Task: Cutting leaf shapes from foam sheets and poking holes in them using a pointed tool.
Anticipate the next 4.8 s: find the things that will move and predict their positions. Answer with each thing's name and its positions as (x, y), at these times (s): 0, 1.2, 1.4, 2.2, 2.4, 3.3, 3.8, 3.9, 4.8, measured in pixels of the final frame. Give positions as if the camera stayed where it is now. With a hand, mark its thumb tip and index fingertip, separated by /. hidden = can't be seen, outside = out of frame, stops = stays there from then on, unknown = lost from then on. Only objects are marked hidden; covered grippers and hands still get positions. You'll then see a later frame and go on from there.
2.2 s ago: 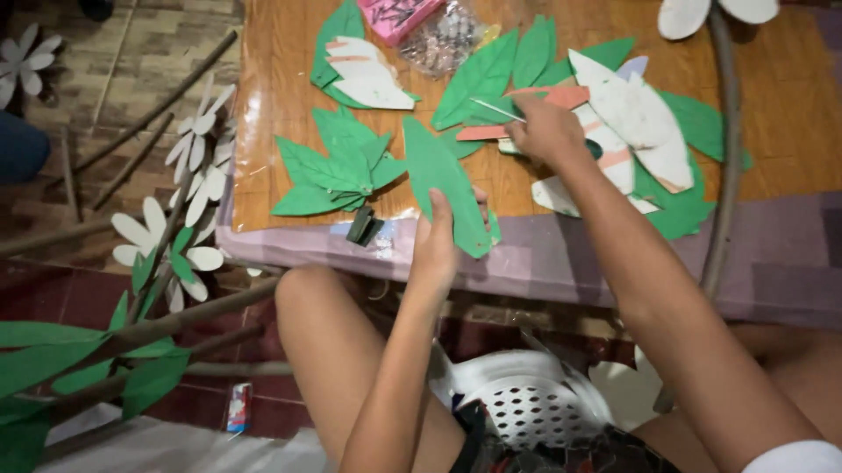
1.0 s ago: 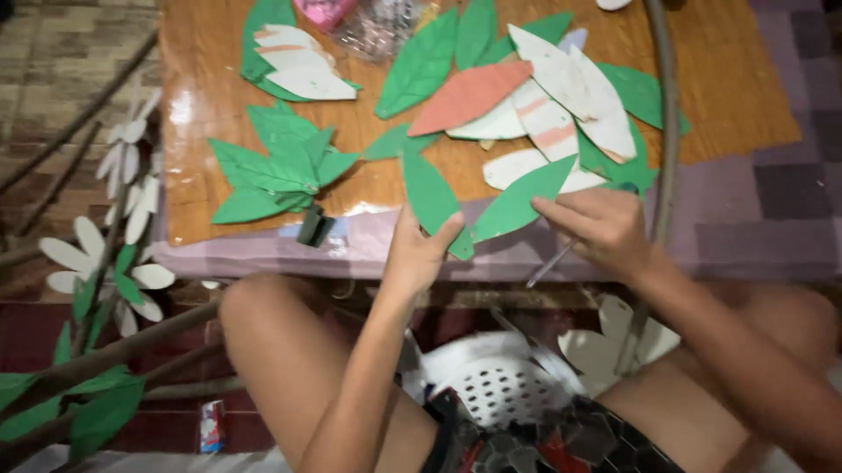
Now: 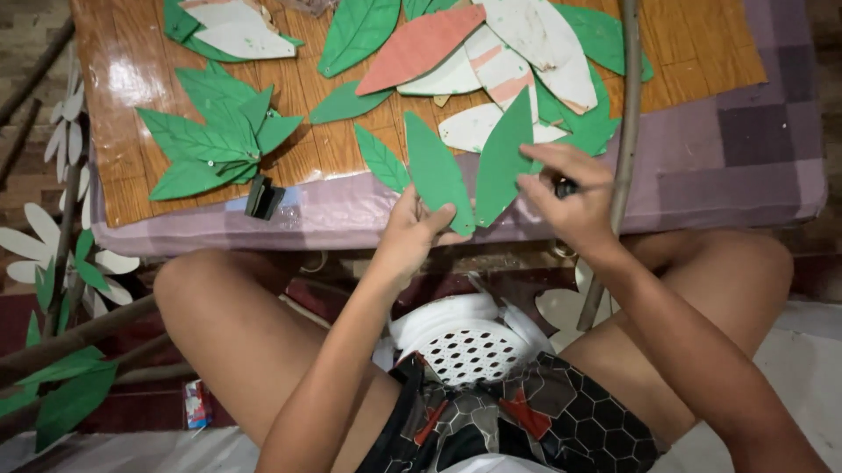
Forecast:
green-handled screwdriver: (566, 188) (568, 184) (567, 183) (561, 185) (561, 185) (423, 121) (286, 163) (289, 165) (521, 208)
plain green leaf cutout: (435, 171) (444, 172) (443, 170) (442, 172) (442, 172) (179, 174) (26, 220) (44, 221) (352, 170)
plain green leaf cutout: (504, 158) (496, 172) (495, 170) (492, 171) (492, 171) (218, 123) (45, 163) (57, 161) (399, 131)
left hand: (445, 208)/(438, 188) (464, 212)/(455, 189) (462, 214)/(454, 191) (464, 213)/(458, 190) (471, 217)/(457, 189) (261, 173)/(212, 173) (107, 190)/(66, 205) (117, 177)/(80, 201) (417, 192)/(381, 171)
right hand: (515, 175)/(522, 150) (509, 172)/(520, 154) (509, 171)/(520, 153) (505, 172)/(515, 153) (504, 172)/(514, 152) (404, 138)/(402, 127) (259, 174)/(260, 167) (271, 174)/(264, 169) (460, 207)/(471, 197)

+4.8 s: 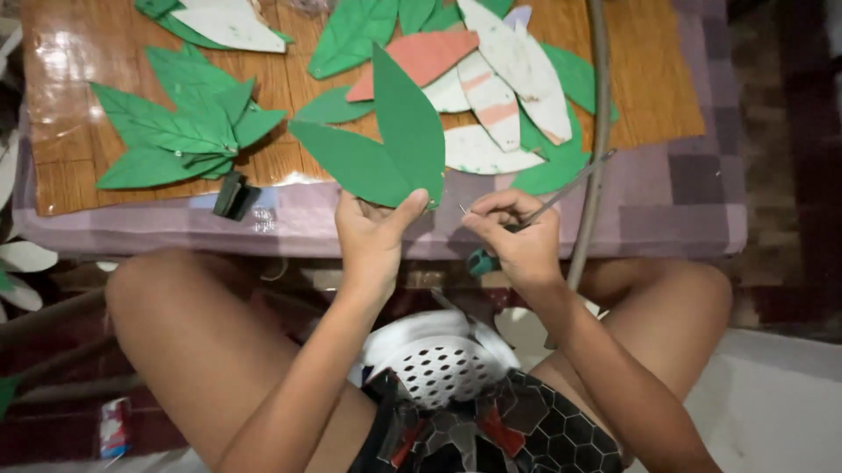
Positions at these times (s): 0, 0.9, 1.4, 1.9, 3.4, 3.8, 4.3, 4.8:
green-handled screwdriver: (529, 221) (529, 223) (530, 224) (530, 229) (545, 254) (544, 244) (532, 239) (518, 227)
plain green leaf cutout: (353, 162) (382, 171) (380, 173) (386, 181) (408, 221) (403, 203) (391, 190) (399, 187)
plain green leaf cutout: (409, 125) (441, 130) (431, 133) (425, 139) (486, 181) (477, 163) (451, 144) (438, 151)
small metal screw: (464, 210) (463, 207) (463, 209) (464, 213) (483, 222) (479, 220) (470, 217) (463, 215)
left hand: (423, 193)/(383, 166) (452, 199)/(419, 167) (451, 199)/(420, 171) (451, 204)/(418, 176) (470, 218)/(454, 216) (473, 215)/(453, 196) (461, 211)/(429, 182) (451, 209)/(419, 183)
right hand: (465, 214)/(477, 204) (470, 208)/(479, 203) (470, 208)/(481, 203) (468, 213)/(478, 212) (478, 223)/(494, 236) (475, 223)/(491, 224) (472, 218)/(484, 219) (469, 215)/(476, 217)

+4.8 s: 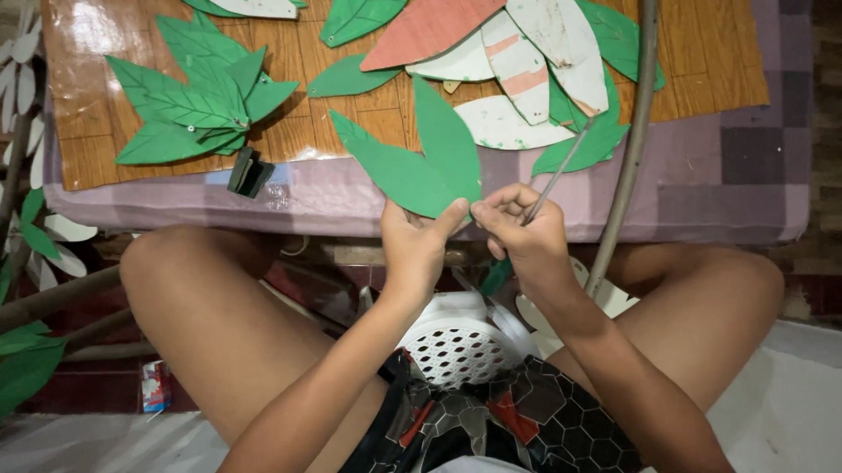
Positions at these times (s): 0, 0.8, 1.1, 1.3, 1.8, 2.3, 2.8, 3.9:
green-handled screwdriver: (529, 219) (525, 222) (525, 221) (518, 223) (515, 239) (516, 233) stops
plain green leaf cutout: (408, 179) (406, 181) (404, 183) (383, 176) (315, 148) (332, 152) (346, 153) (363, 166)
plain green leaf cutout: (447, 142) (444, 148) (441, 151) (418, 143) (353, 102) (374, 99) (390, 96) (427, 103)
small metal screw: (472, 208) (471, 211) (471, 213) (454, 199) (411, 167) (426, 178) (432, 180) (436, 177)
left hand: (460, 201)/(428, 175) (463, 204)/(427, 176) (461, 205)/(425, 180) (440, 194)/(403, 170) (393, 160)/(348, 142) (408, 170)/(362, 150) (416, 173)/(371, 147) (423, 176)/(394, 153)
right hand: (477, 207)/(486, 209) (477, 206)/(483, 207) (491, 195)/(485, 204) (522, 193)/(515, 197) (499, 225)/(506, 249) (499, 218)/(519, 258) (498, 214)/(518, 258) (505, 218)/(522, 262)

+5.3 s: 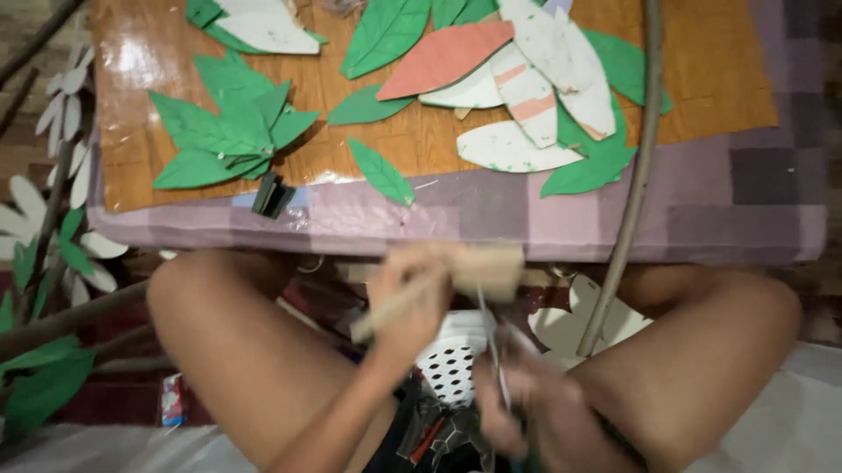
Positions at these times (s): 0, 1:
green-handled screwdriver: (504, 392) (513, 245)
plain green leaf cutout: (399, 305) (353, 174)
plain green leaf cutout: (480, 269) (417, 111)
left hand: (441, 273)/(436, 263) (412, 142)/(389, 148)
right hand: (491, 379)/(478, 383) (527, 280)/(543, 265)

